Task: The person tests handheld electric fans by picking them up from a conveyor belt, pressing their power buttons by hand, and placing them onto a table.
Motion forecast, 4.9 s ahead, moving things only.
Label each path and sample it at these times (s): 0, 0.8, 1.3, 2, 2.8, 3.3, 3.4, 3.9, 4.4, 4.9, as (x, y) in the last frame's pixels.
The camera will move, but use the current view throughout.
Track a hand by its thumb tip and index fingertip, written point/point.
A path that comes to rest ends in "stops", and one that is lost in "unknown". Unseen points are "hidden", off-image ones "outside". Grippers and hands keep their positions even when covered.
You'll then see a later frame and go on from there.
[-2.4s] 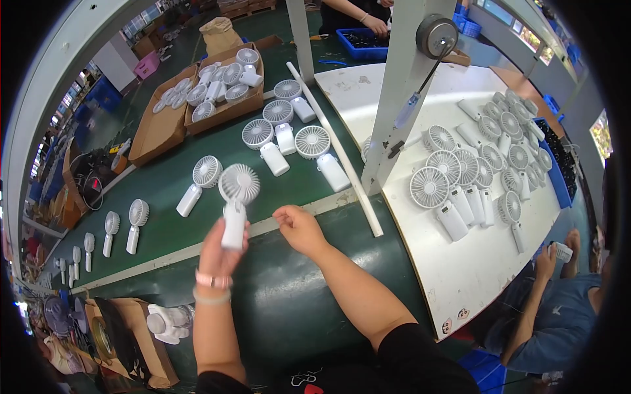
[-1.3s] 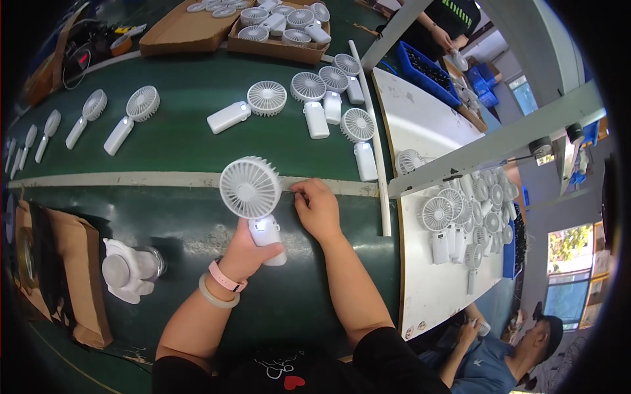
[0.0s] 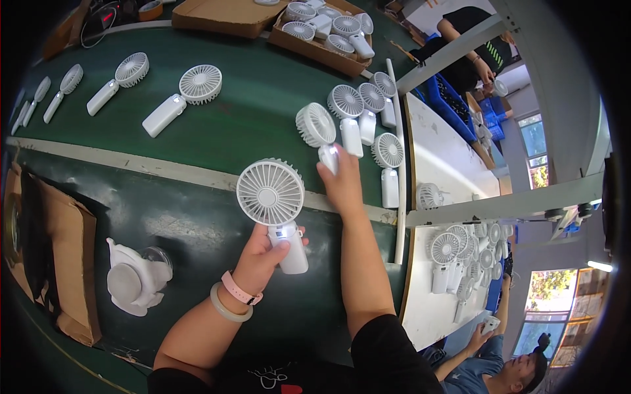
white handheld fan: (278, 217) (273, 211) (252, 217) (254, 214) (246, 217) (251, 217) (250, 217) (248, 216) (251, 220) (281, 243)
white handheld fan: (322, 140) (347, 197) (329, 204) (319, 211) (287, 211) (295, 214) (293, 212) (289, 208) (294, 211) (307, 224)
white handheld fan: (348, 118) (348, 118) (348, 118) (348, 118) (356, 141) (349, 206) (347, 206) (333, 211) (332, 210) (326, 200)
left hand: (288, 244)/(286, 212) (296, 259)/(284, 218) (289, 260)/(283, 240) (277, 259)/(288, 216) (265, 265)/(285, 216) (271, 267)/(286, 219) (273, 269)/(287, 218) (280, 265)/(282, 212) (288, 270)/(288, 216) (298, 293)/(314, 254)
right hand: (322, 168)/(337, 147) (353, 214)/(324, 201) (317, 222)/(315, 203) (301, 235)/(307, 211) (341, 186)/(361, 162) (332, 222)/(335, 203) (333, 223)/(334, 206) (325, 231)/(323, 211) (321, 230)/(320, 211) (295, 286)/(325, 225)

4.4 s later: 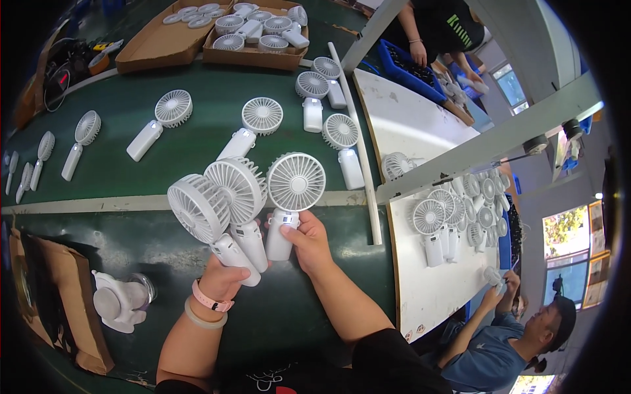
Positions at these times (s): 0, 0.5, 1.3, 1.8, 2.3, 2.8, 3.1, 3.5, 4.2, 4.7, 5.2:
white handheld fan: (214, 231) (248, 248) (404, 280) (415, 219) (420, 216) stops
white handheld fan: (243, 214) (258, 222) (413, 259) (422, 210) (432, 207) stops
white handheld fan: (290, 205) (278, 198) (425, 251) (434, 207) (446, 209) stops
white handheld fan: (160, 123) (160, 123) (160, 123) (160, 123) (160, 123) (246, 123) (238, 175) (287, 266) (239, 203) (209, 184) (205, 206)
white handheld fan: (251, 129) (251, 129) (251, 129) (251, 129) (251, 129) (251, 129) (251, 129) (251, 129) (251, 129) (307, 136) (294, 161)
left hand: (250, 272)/(247, 221) (274, 294)/(280, 252) (250, 253)/(253, 233) (250, 250)/(251, 232) (234, 230)/(232, 202) (223, 153)/(211, 137) (227, 181)/(235, 178) (257, 252)/(264, 243) (213, 214)/(250, 219) (205, 216)/(244, 213) (252, 239)/(239, 210)
right hand: (283, 227)/(280, 209) (264, 287)/(286, 221) (399, 308)/(404, 266) (415, 238)/(448, 220) (294, 198)/(295, 187) (289, 210)/(286, 200) (291, 206)/(289, 196) (290, 207)/(289, 198) (292, 205)/(287, 195) (301, 153)/(320, 133) (296, 191)/(303, 163)

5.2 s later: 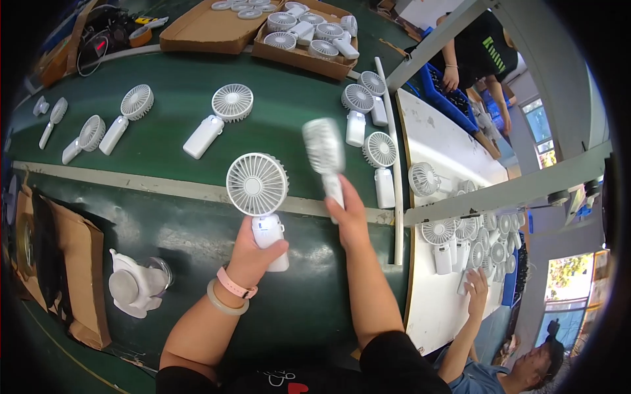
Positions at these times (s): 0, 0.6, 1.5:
white handheld fan: (264, 211) (266, 208) (285, 206)
white handheld fan: (328, 168) (351, 197) (345, 203)
right hand: (331, 201)/(341, 174) (368, 228)/(342, 196) (335, 225)/(326, 204)

